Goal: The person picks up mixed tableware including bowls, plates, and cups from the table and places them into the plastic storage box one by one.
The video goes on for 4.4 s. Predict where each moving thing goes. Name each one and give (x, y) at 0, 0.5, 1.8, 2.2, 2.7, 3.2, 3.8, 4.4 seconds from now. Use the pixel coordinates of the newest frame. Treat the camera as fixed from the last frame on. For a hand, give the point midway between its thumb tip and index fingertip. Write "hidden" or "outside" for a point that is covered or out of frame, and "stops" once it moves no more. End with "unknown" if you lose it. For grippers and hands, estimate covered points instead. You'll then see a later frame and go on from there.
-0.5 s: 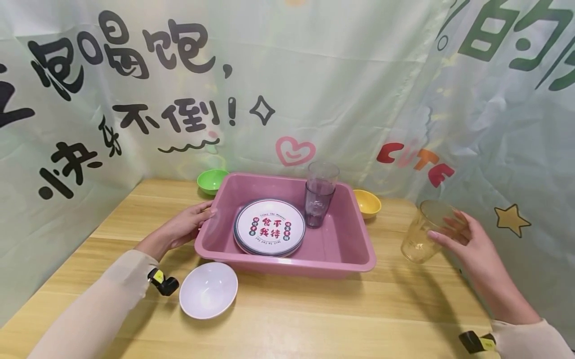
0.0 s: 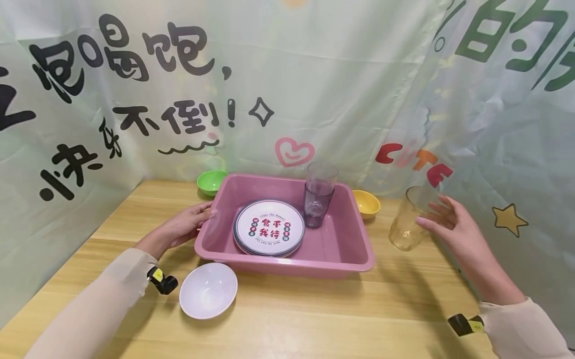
translucent amber cup: (416, 218) (405, 206) (381, 179) (371, 168) (356, 157) (342, 148) (331, 144) (329, 152)
left hand: (220, 206) (220, 207) (247, 175) (275, 159) (301, 144) (323, 132) (330, 122) (328, 129)
right hand: (438, 206) (430, 192) (401, 160) (387, 149) (371, 136) (358, 127) (346, 121) (342, 131)

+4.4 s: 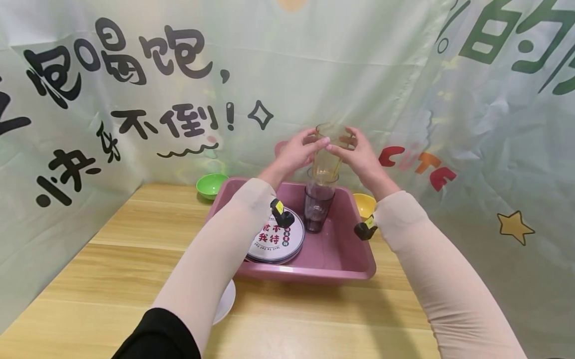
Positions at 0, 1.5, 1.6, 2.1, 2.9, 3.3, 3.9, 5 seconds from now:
translucent amber cup: (329, 156) (323, 178) stops
left hand: (328, 133) (324, 154) (324, 155) (326, 157) (316, 160) (305, 164) (280, 166) (223, 186)
right hand: (342, 135) (336, 159) (336, 159) (337, 160) (344, 163) (350, 169) (358, 182) (366, 211)

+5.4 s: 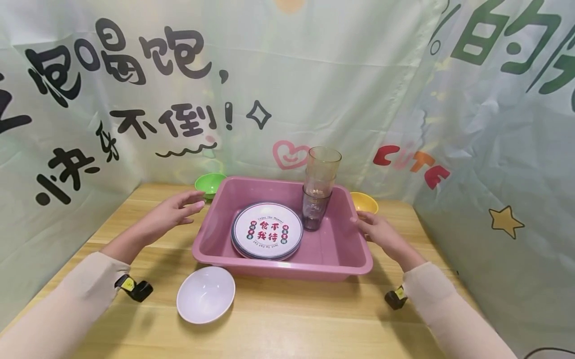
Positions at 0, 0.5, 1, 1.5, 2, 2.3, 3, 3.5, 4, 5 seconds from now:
white bowl: (206, 295) (206, 295) (206, 295) (206, 295) (206, 295) (207, 298) (210, 299) (208, 300) (202, 299) (188, 300)
left hand: (207, 200) (195, 221) (194, 242) (199, 260) (204, 269) (205, 272) (204, 279) (201, 276) (196, 272) (182, 271)

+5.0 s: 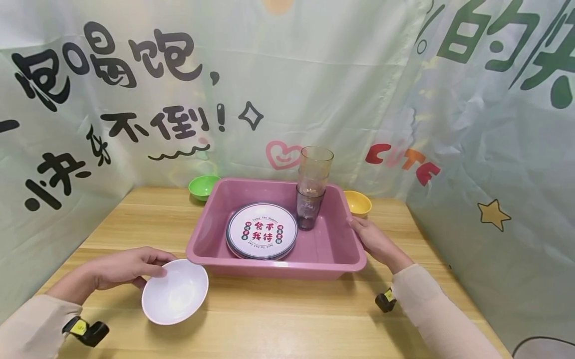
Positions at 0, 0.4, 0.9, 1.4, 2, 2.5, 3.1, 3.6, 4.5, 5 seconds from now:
white bowl: (175, 292) (165, 282) (158, 254) (155, 229) (182, 212) (205, 206) (232, 198) (255, 191) (290, 194) (299, 201)
left hand: (176, 273) (163, 263) (147, 243) (142, 220) (171, 201) (194, 195) (223, 188) (246, 182) (281, 185) (291, 191)
right hand: (351, 220) (352, 220) (351, 220) (351, 220) (351, 220) (350, 222) (345, 201) (332, 190) (319, 183) (319, 190)

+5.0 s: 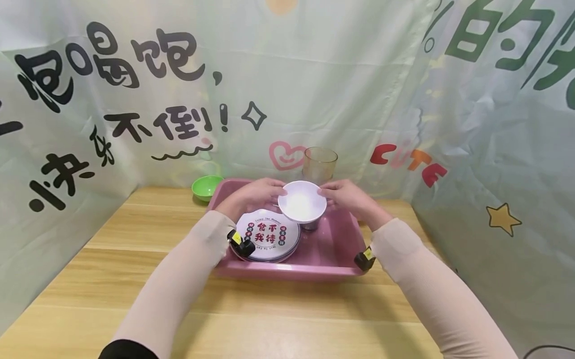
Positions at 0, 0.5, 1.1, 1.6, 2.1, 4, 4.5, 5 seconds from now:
white bowl: (302, 202) (307, 210) (312, 222) (315, 230) (316, 235) (319, 247) stops
left hand: (294, 193) (299, 202) (303, 217) (305, 226) (307, 230) (306, 228) (297, 219) (270, 207)
right hand: (322, 191) (327, 202) (331, 216) (335, 225) (335, 227) (344, 224) (342, 213) (350, 209)

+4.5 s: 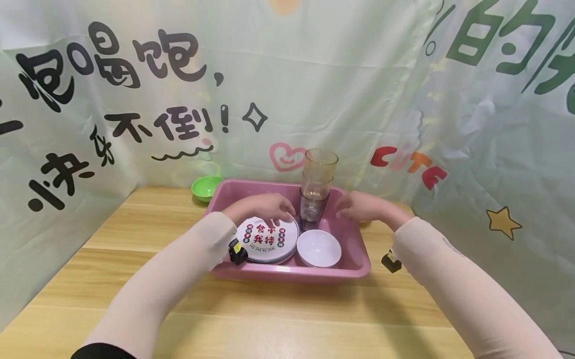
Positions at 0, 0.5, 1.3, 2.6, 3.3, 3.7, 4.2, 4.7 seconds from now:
left hand: (297, 220) (271, 209) (226, 205) (215, 207) (216, 210) (217, 213) stops
right hand: (342, 214) (350, 211) (366, 206) (382, 210) (381, 211) (377, 211) (370, 214) (370, 215)

